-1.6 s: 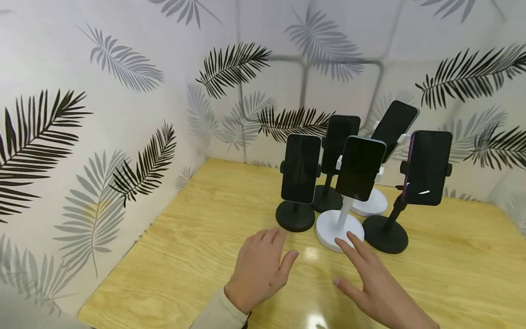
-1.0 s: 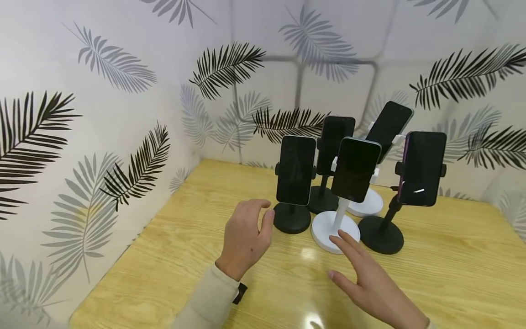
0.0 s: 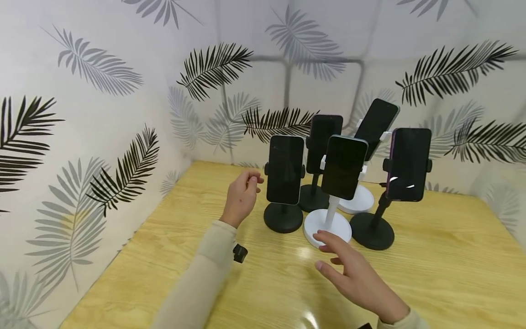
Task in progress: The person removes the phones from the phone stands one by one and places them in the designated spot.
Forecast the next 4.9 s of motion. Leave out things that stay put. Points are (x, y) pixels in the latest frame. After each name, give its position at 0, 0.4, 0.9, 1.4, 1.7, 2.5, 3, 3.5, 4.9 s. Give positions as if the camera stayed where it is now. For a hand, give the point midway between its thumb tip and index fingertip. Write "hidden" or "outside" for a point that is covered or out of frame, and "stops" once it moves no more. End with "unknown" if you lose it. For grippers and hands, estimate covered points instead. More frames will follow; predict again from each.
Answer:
white-edged smartphone: (285, 170) (285, 170) (285, 170) (285, 170) (285, 170) (301, 193) (322, 230) stops
black phone stand: (284, 212) (284, 212) (286, 212) (286, 213) (286, 213) (293, 245) (308, 281) (309, 281) (309, 285)
left hand: (261, 175) (278, 187) (280, 195) (282, 195) (282, 194) (291, 215) (307, 240) (309, 232) (307, 214)
right hand: (310, 241) (311, 242) (312, 247) (309, 247) (311, 246) (308, 248) (320, 241) (322, 239) (312, 234)

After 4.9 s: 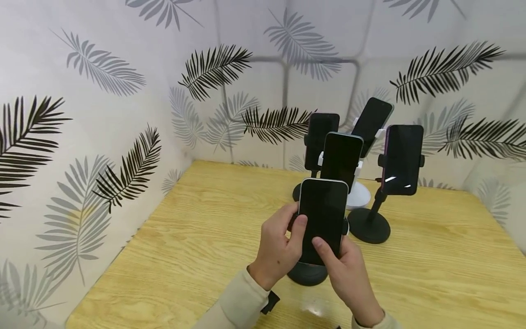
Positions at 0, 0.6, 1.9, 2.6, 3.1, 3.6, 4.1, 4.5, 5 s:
white-edged smartphone: (321, 221) (322, 223) (322, 225) (323, 224) (322, 225) (323, 225) (321, 226) (321, 229) (313, 234)

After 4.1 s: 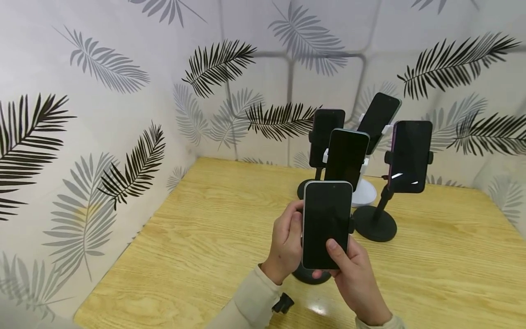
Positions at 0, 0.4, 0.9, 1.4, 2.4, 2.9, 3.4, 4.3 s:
white-edged smartphone: (326, 225) (326, 227) (318, 233) (329, 241) (357, 235) (362, 235) (363, 236) (360, 245)
black phone stand: (308, 275) (304, 274) hidden hidden (312, 260) (316, 259) (316, 260) (280, 223)
right hand: (321, 227) (320, 230) (315, 236) (325, 245) (346, 238) (352, 240) (354, 241) (351, 248)

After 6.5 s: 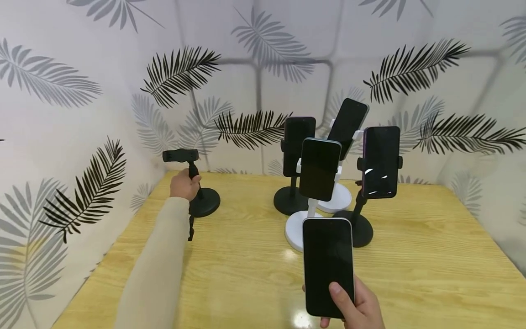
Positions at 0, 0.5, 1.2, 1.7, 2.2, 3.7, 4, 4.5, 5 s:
white-edged smartphone: (329, 267) (333, 268) (335, 267) (338, 269) (339, 274) (325, 280) (322, 280) (276, 255) (196, 222)
left hand: (204, 175) (204, 175) (216, 195) (278, 245) (303, 281) (308, 290) (305, 289) (265, 266) (196, 234)
right hand: (321, 267) (327, 268) (326, 265) (328, 265) (330, 270) (319, 279) (315, 278) (309, 279) (311, 284)

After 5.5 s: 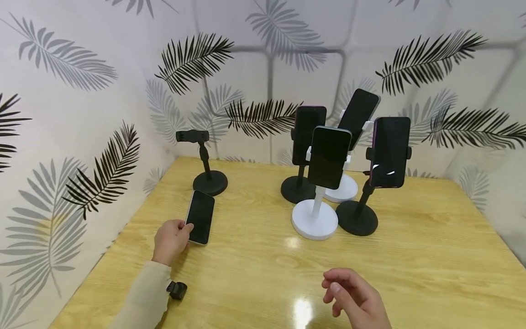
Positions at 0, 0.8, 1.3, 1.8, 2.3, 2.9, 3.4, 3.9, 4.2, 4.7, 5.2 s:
left hand: (196, 225) (205, 224) (204, 221) (204, 219) (208, 214) (259, 214) (283, 243) (285, 253) (288, 259) (289, 265) (289, 270)
right hand: (324, 269) (335, 268) (334, 270) (333, 271) (338, 271) (344, 260) (344, 256) (335, 235) (331, 217) (325, 196) (319, 186)

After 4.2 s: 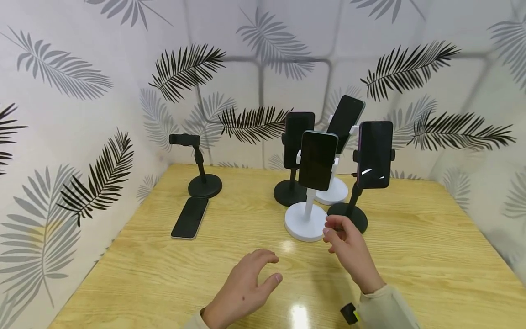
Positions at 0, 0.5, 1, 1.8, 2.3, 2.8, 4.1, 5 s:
white phone stand: (308, 211) (308, 211) (307, 211) (305, 212) (303, 212) (300, 226) (298, 250) (298, 249)
blue-edged smartphone: (317, 161) (317, 161) (317, 161) (317, 161) (318, 162) (313, 174) (308, 200) (309, 200)
left hand: (280, 259) (281, 265) (281, 270) (283, 276) (283, 276) (282, 273) (279, 259) (278, 208)
right hand: (321, 218) (316, 198) (310, 189) (302, 193) (302, 195) (296, 206) (293, 227) (309, 215)

